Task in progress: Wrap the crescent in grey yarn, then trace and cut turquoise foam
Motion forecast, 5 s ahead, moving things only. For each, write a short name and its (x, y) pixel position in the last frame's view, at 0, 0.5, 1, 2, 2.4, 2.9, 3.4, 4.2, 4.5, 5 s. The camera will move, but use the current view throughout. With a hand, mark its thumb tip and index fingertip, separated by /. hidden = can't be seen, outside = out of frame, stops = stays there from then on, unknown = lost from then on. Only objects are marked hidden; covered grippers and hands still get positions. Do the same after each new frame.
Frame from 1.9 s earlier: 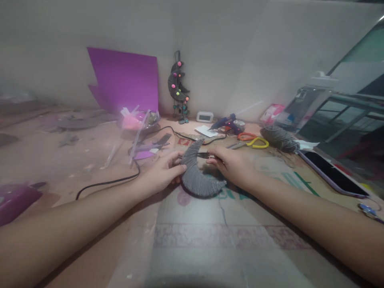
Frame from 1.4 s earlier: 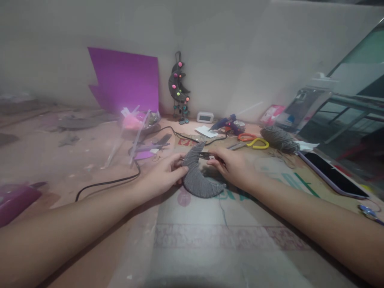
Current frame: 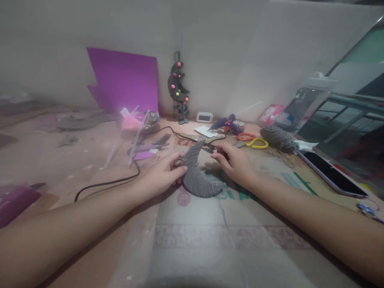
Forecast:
right hand: (212, 153)/(209, 148) (208, 157)/(205, 152) (208, 157)/(206, 156) (208, 156)/(206, 156) (208, 156)/(207, 154) (208, 157)/(207, 155) stops

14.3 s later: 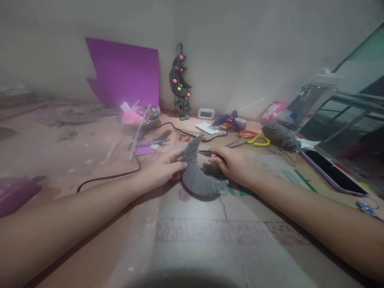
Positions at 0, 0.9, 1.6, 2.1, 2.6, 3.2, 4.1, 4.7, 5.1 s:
grey yarn-wrapped crescent: (193, 174) (192, 176) (192, 174) (193, 176) (192, 176) (191, 164) (196, 163) (198, 170) (199, 167)
small black thread snips: (210, 154) (209, 157) (209, 155) (209, 155) (210, 155) (219, 149) (218, 163) (209, 159) (208, 159)
left hand: (191, 168)/(196, 157) (190, 168)/(196, 160) (189, 168)/(195, 157) (189, 170)/(197, 160) (189, 169)/(196, 160) (187, 157)/(188, 154) (193, 161)/(190, 167) (196, 167)/(190, 171) (193, 167)/(189, 170)
right hand: (208, 157)/(208, 156) (207, 158)/(208, 158) (207, 158)/(206, 155) (207, 159)/(207, 157) (208, 157)/(208, 158) (210, 157)/(217, 154) (209, 164)/(208, 159) (208, 163)/(203, 156) (206, 163)/(204, 155)

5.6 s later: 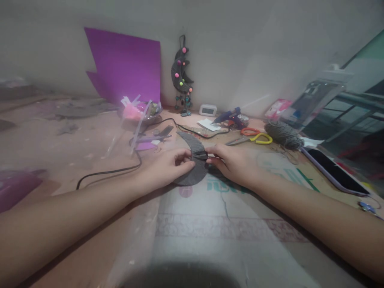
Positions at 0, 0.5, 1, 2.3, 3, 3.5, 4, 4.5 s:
small black thread snips: (205, 156) (205, 155) (206, 155) (207, 152) (207, 152) (208, 153) (212, 149) (208, 157)
left hand: (195, 164)/(194, 166) (196, 165)/(196, 167) (196, 164)/(194, 166) (192, 166)/(200, 166) (190, 169)/(193, 172) (189, 170)/(194, 172) (190, 169)/(199, 167) (197, 162)/(203, 160)
right hand: (208, 158)/(205, 155) (209, 157)/(205, 156) (209, 157)/(205, 157) (209, 154)/(206, 150) (210, 154)/(206, 153) (210, 155)/(206, 153) (212, 154)/(210, 147) (207, 161)/(203, 153)

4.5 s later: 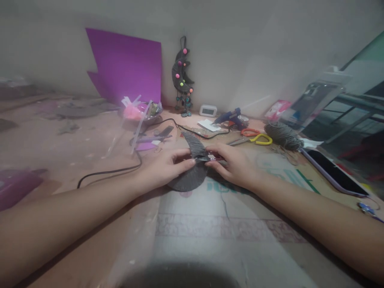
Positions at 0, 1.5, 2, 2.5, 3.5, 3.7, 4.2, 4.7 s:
grey yarn-wrapped crescent: (198, 168) (248, 130) (247, 151) (236, 161) (227, 163) stops
small black thread snips: (208, 158) (282, 98) (270, 121) (256, 140) (245, 145) (243, 143) (240, 146) (243, 143)
right hand: (207, 161)/(203, 153) (259, 108)/(266, 107) (252, 133)/(259, 129) (238, 145)/(243, 144) (230, 147)/(231, 148) (229, 148)/(231, 148) (228, 149)/(230, 149) (231, 146)/(231, 147)

